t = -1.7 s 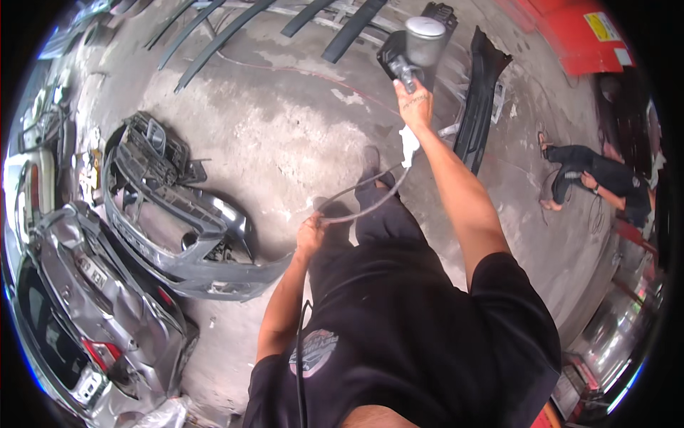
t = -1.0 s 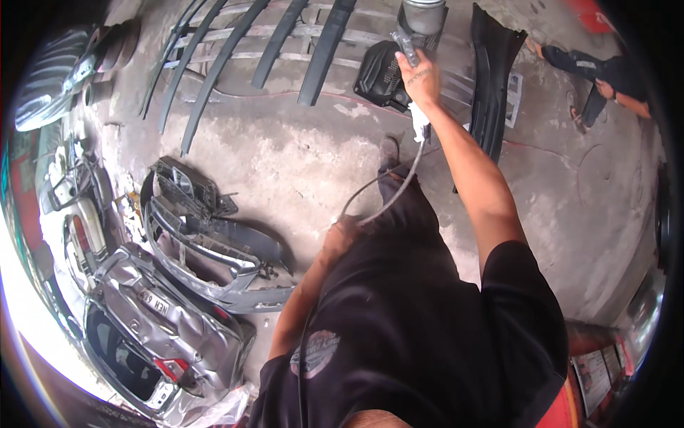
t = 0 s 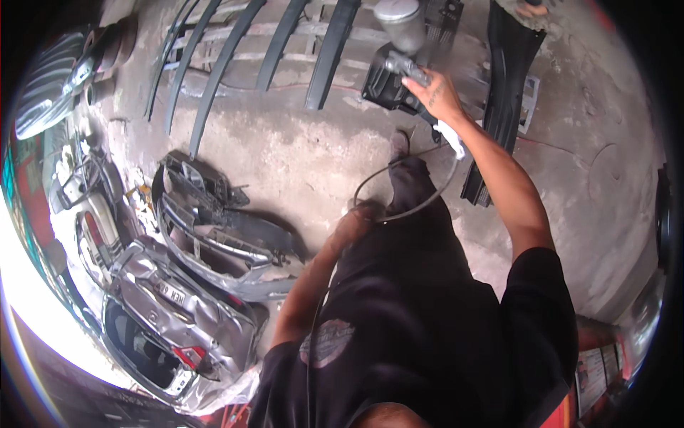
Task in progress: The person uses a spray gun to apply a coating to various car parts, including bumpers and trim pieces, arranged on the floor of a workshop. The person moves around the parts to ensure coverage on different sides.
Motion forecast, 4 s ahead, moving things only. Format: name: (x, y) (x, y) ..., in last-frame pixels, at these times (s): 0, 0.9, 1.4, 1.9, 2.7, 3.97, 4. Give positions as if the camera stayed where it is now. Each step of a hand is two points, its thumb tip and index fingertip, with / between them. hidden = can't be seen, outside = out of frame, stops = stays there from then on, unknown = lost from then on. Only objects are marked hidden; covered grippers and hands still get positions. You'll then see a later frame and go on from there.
metal spray gun with paint cup: (406, 59) (417, 23) outside outside outside (321, 107) (323, 107)
air hose: (419, 208) (424, 198) (427, 165) (431, 159) (413, 132) (439, 200) (441, 200)
left hand: (370, 220)/(376, 217) (375, 212)/(377, 212) (389, 207)/(390, 204) (396, 205)/(396, 198) (390, 200)/(390, 188) (374, 217)/(373, 214) (376, 216)/(376, 213)
right hand: (404, 81)/(411, 76) (416, 43)/(423, 49) outside outside outside (334, 117)/(345, 105) (336, 126)/(348, 118)

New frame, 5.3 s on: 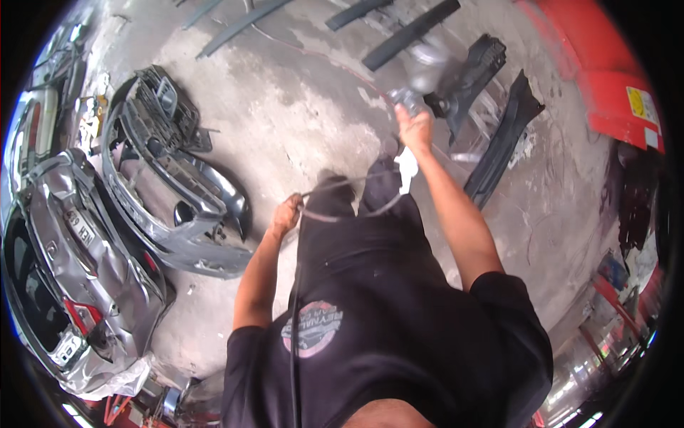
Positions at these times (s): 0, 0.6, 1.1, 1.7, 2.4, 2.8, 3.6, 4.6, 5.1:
metal spray gun with paint cup: (415, 94) (294, 67) outside outside (203, 52) (225, 19) outside outside outside
air hose: (351, 218) (286, 209) (354, 115) (364, 110) (296, 146) (290, 135) (320, 98) (407, 82) (439, 95)
left hand: (296, 212)/(302, 204) (239, 199)/(244, 193) (318, 145)/(317, 139) (319, 133)/(318, 132) (281, 168)/(278, 164) (283, 160)/(281, 159) (296, 135)/(296, 127) (375, 106)/(376, 100) (397, 104)/(397, 104)
right hand: (397, 110)/(403, 113) (287, 88)/(294, 84) outside outside (203, 66)/(209, 61) (218, 40)/(229, 38) outside outside outside/(442, 0)

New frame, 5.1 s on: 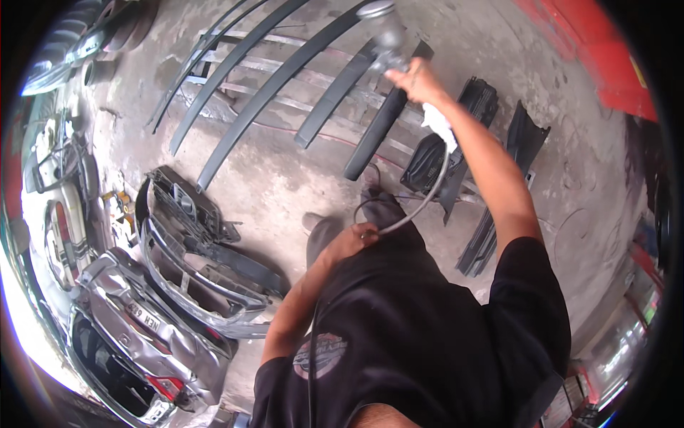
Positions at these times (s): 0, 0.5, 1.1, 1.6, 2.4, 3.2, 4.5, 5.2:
metal spray gun with paint cup: (390, 56) (372, 74) (427, 33) (350, 136) (431, 2) outside (254, 46) outside
air hose: (417, 211) (418, 221) (429, 195) (401, 242) (411, 158) (429, 146) (387, 196) (399, 131)
left hand: (375, 240)/(376, 232) (372, 247)/(376, 241) (383, 228)/(382, 221) (350, 245)/(349, 241) (379, 207)/(376, 195) (395, 207)/(394, 197) (344, 239)/(348, 237) (370, 197)/(374, 191)
right hand: (386, 73)/(404, 83) (373, 92)/(379, 83) (418, 53)/(433, 54) (350, 159)/(360, 149) (413, 15)/(426, 21) outside (255, 62)/(268, 65) outside

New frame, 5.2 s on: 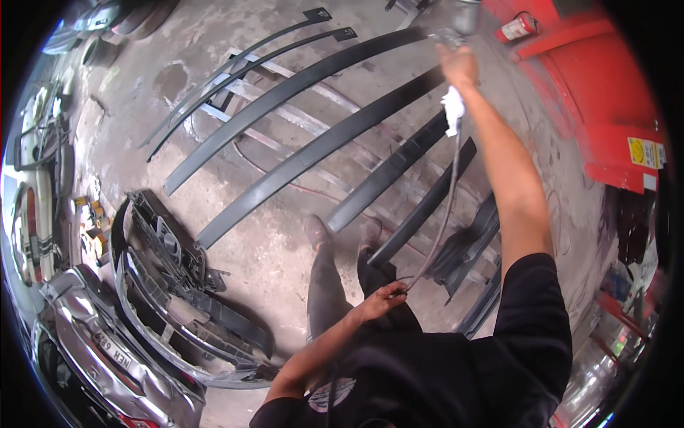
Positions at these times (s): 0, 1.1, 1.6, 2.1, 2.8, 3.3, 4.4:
metal spray gun with paint cup: (455, 34) (355, 5) (327, 9) (246, 47) (364, 18) (186, 110) (145, 181)
air hose: (440, 235) (399, 201) (396, 199) (370, 218) (395, 220) (350, 243) (328, 250)
left hand: (405, 297)/(407, 289) (387, 287)/(391, 272) (386, 286)/(389, 271) (381, 296)/(385, 284) (378, 303)/(383, 294) (365, 307)/(371, 305) (356, 305)/(359, 303)
right hand: (437, 46)/(449, 58) (342, 21)/(356, 28) (319, 24)/(332, 33) (235, 68)/(254, 63) (345, 34)/(362, 40) (184, 132)/(198, 127) (149, 203)/(160, 193)

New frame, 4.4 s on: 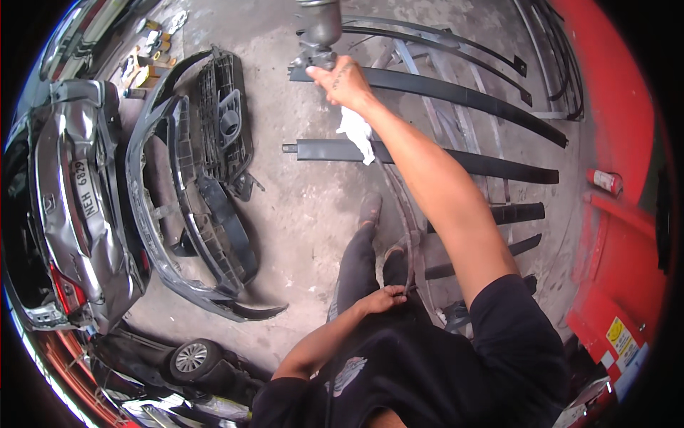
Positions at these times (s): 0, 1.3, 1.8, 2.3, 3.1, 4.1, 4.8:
metal spray gun with paint cup: (321, 50) (448, 100) (302, 95) (523, 164) (298, 97) (577, 200) (589, 179)
air hose: (410, 241) (427, 273) (398, 251) (433, 282) (376, 241) (472, 291) (500, 293)
left hand: (406, 300)/(406, 300) (396, 305)/(398, 300) (391, 292)/(392, 288) (390, 302)/(393, 298) (377, 275)/(377, 271) (421, 313)/(423, 308) (458, 324)/(465, 313)
right hand: (310, 73)/(321, 74) (431, 118)/(436, 120) (297, 120)/(308, 110) (504, 171)/(507, 174) (293, 121)/(304, 115) (566, 201)/(559, 209) (584, 181)/(577, 185)

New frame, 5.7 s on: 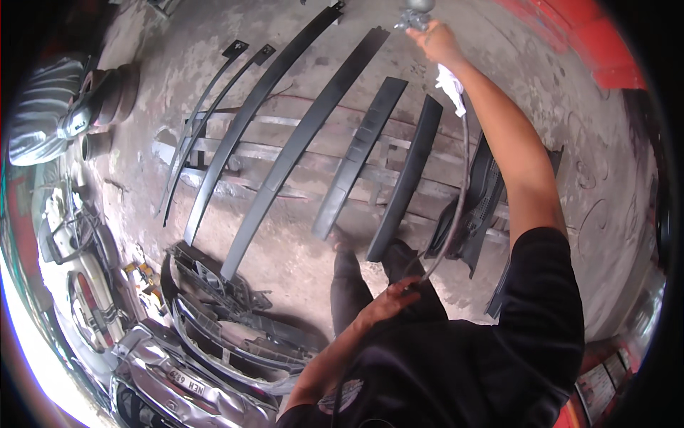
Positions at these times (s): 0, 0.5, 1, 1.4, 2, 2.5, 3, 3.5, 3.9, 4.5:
metal spray gun with paint cup: (416, 17) (361, 97) (461, 44) (385, 135) (343, 112) (225, 236) (206, 308) (293, 163) (239, 288) (267, 281)
air hose: (455, 223) (455, 267) (444, 241) (437, 290) (420, 284) (386, 305) (376, 324) (394, 310) (366, 325) (372, 328)
left hand: (417, 297)/(420, 280) (406, 311)/(409, 305) (411, 303)/(410, 293) (379, 317)/(380, 313) (374, 319)/(375, 317) (359, 331)/(361, 327) (362, 344)/(363, 342) (365, 340)/(365, 333) (356, 347)/(356, 344) (359, 346)/(358, 340)
right hand: (408, 31)/(421, 36) (367, 124)/(387, 125) (447, 58)/(453, 64) (389, 161)/(397, 147) (339, 148)/(359, 137) (234, 254)/(244, 237) (216, 320)/(217, 306) (292, 190)/(315, 180) (247, 303)/(254, 291) (274, 297)/(278, 284)

